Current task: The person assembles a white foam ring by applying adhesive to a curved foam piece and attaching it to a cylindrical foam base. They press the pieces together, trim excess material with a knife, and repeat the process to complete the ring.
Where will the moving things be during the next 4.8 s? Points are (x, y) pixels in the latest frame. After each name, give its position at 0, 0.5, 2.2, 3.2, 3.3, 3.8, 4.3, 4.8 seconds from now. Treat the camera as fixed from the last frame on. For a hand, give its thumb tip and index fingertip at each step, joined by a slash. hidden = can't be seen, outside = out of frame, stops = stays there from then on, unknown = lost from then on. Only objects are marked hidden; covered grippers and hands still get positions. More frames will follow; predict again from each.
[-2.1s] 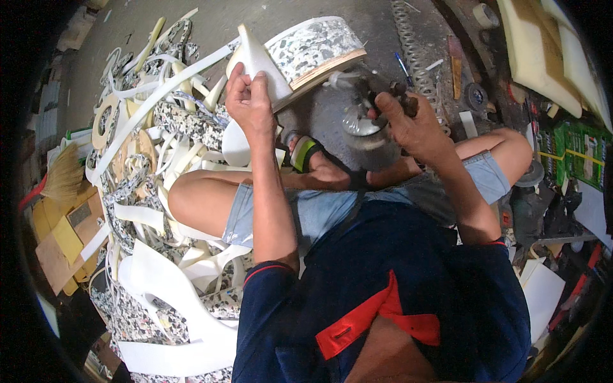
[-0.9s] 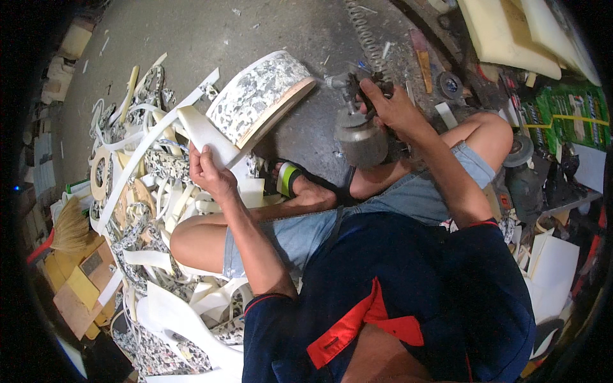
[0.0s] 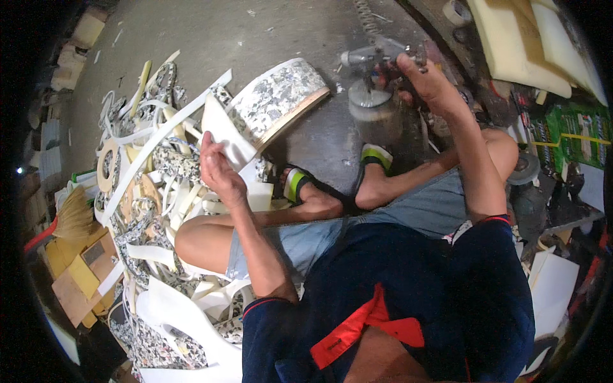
metal spray gun with canister: (374, 86) (418, 35) stops
speckled foam ring with wooden rim and white padding: (270, 107) (278, 99) (274, 99) (280, 96) (278, 98) (280, 100) (279, 98) (270, 103)
left hand: (208, 155)/(217, 144) (280, 148)/(222, 121) (245, 126)/(222, 106) (256, 113)/(231, 91) (255, 113)/(231, 90) (255, 114)/(235, 88) (250, 105)/(232, 81) (246, 112)/(214, 107)
right hand: (394, 54)/(386, 72) (426, 32)/(436, 23) (291, 119)/(275, 117) (285, 132)/(278, 124) (285, 134)/(278, 127) (285, 137)/(282, 132) (285, 129)/(277, 124) (280, 138)/(269, 128)

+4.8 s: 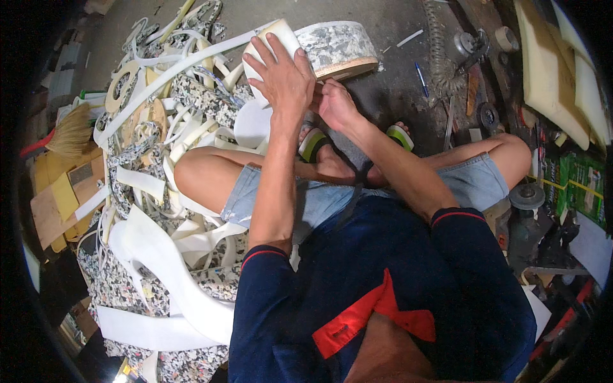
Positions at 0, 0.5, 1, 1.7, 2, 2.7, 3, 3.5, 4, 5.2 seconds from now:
metal spray gun with canister: (466, 45) (466, 45) (466, 45) (466, 45) (468, 46) (456, 75) (411, 131) (384, 167) (376, 148) (518, 60)
speckled foam ring with wooden rim and white padding: (324, 53) (310, 55) (309, 48) (321, 64) (319, 70) (322, 73) (330, 78) (331, 66) stops
left hand: (301, 51)/(268, 37) (243, 51)/(250, 47) (248, 53)/(245, 60) (246, 75)/(259, 72) (242, 91)/(258, 92) (277, 121)/(253, 98) (304, 122)/(273, 96) (290, 109)/(265, 84) (290, 111)/(264, 84) (286, 100)/(258, 77)
right hand: (319, 90)/(312, 78) (324, 81)/(315, 76) (326, 76)/(317, 69) (448, 80)/(457, 85) (465, 55)/(477, 58) (482, 73)/(474, 67) (435, 120)/(426, 114) (400, 125)/(391, 145) (398, 108)/(385, 125) (555, 28)/(544, 32)

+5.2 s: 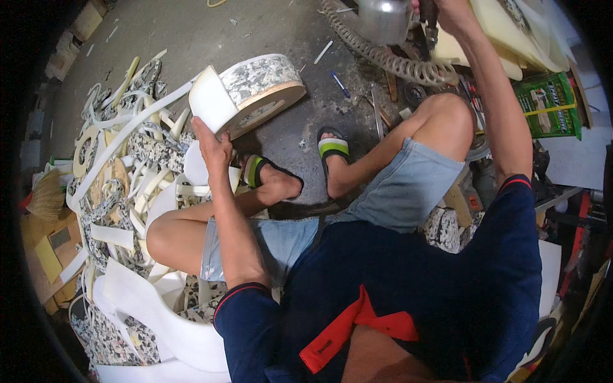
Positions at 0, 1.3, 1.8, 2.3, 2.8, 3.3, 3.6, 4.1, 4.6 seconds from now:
metal spray gun with canister: (391, 17) (346, 51) (324, 67) (340, 77) (337, 74) (340, 73) (350, 91) (331, 85) (325, 87)
left hand: (223, 133)/(195, 117) (207, 137)/(184, 119) (208, 140)/(187, 123) (206, 146)/(185, 131) (205, 144)/(186, 128) (206, 145)/(187, 128) (207, 144)/(186, 129) (209, 140)/(187, 124) (208, 141)/(188, 123)
right hand: outside (374, 50)/(371, 64) (335, 50)/(324, 75) (338, 71)/(344, 97) (325, 64)/(337, 85) (326, 65)/(340, 84) (342, 88)/(351, 107) (329, 69)/(337, 99) (330, 76)/(336, 102)

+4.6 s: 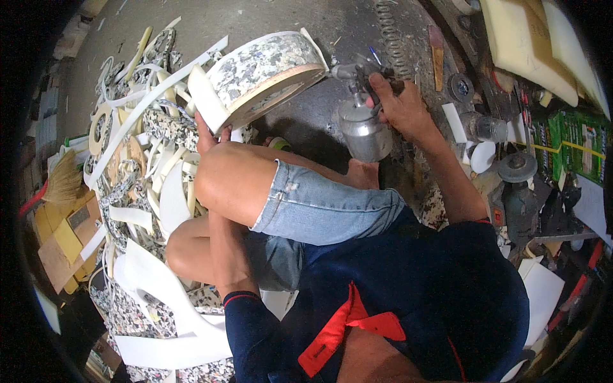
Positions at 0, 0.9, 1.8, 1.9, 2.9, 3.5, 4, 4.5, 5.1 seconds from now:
metal spray gun with canister: (363, 113) (435, 25) (426, 14) (417, 16) stops
speckled foam ring with wooden rim and white padding: (261, 79) (259, 78) (247, 80) stops
wide white foam strip: hidden hidden hidden hidden (257, 344) (196, 335) (182, 364) (166, 332) (133, 297)
long white foam strip: (163, 285) (163, 285) (163, 285) (163, 285) (234, 356) (266, 352) (255, 354) outside (242, 367)
long white foam strip: (165, 351) (165, 351) (165, 351) (165, 351) (165, 351) (232, 380) (266, 332) outside outside
left hand: (225, 126)/(201, 109) (224, 132)/(198, 111) (179, 169)/(172, 161) (168, 186)/(174, 177) (227, 362)/(198, 371) (262, 302)/(248, 309) (235, 320)/(223, 324) outside (150, 359)/(142, 346)
right hand: (369, 74)/(375, 102) (440, 30)/(448, 24) (436, 29)/(443, 25) (430, 25)/(437, 27) outside (209, 87)/(195, 82) (225, 102)/(211, 97) (214, 164)/(202, 164) (216, 226)/(213, 220)

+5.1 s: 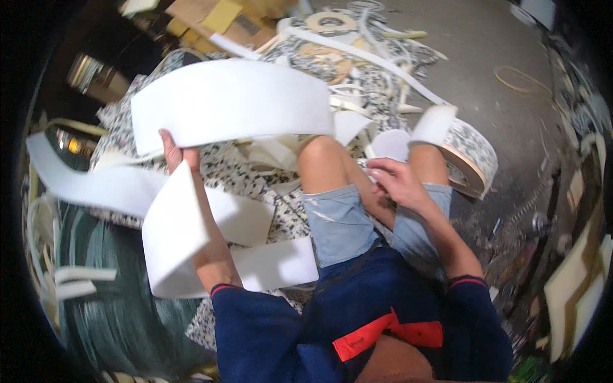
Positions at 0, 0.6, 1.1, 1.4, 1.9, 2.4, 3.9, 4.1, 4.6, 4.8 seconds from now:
wide white foam strip: (230, 101) (338, 93) (500, 142) (496, 160) (503, 162) (517, 165) (504, 153) stops
long white foam strip: (174, 239) (215, 223) (308, 165) (333, 164) (309, 188) (311, 169) stops
left hand: (160, 128)/(169, 117) (231, 123)/(225, 110) (368, 113)/(377, 106) (414, 141)/(422, 137) (448, 156)/(457, 157) (466, 171)/(465, 173) unknown
right hand: (374, 171)/(368, 166) (342, 125)/(316, 126) (493, 163)/(481, 157) (476, 182)/(473, 172) (480, 182)/(475, 181) (520, 197)/(523, 191) (511, 173)/(513, 171) stops

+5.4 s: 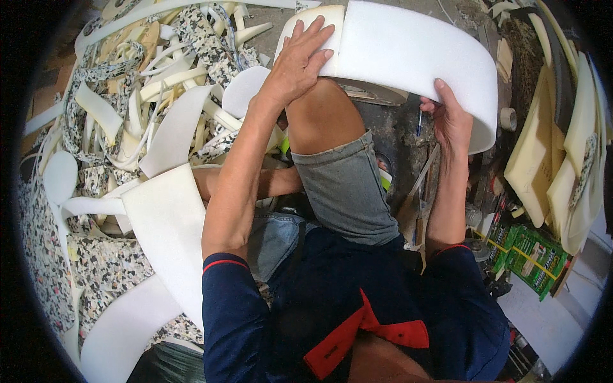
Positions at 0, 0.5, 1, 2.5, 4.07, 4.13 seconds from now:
wide white foam strip: (431, 56) (435, 57) (437, 60) (443, 73) (450, 89) (449, 89)
left hand: (327, 52)/(331, 28) (329, 51)/(334, 27) (343, 55)/(347, 34) (349, 46)/(349, 26) (373, 54)/(376, 31) (375, 54)/(378, 32)
right hand: (438, 80)/(437, 76) (437, 78)/(437, 75) (433, 76)/(431, 75) (387, 91)/(405, 50) (372, 70)/(401, 43) (369, 72)/(399, 44)

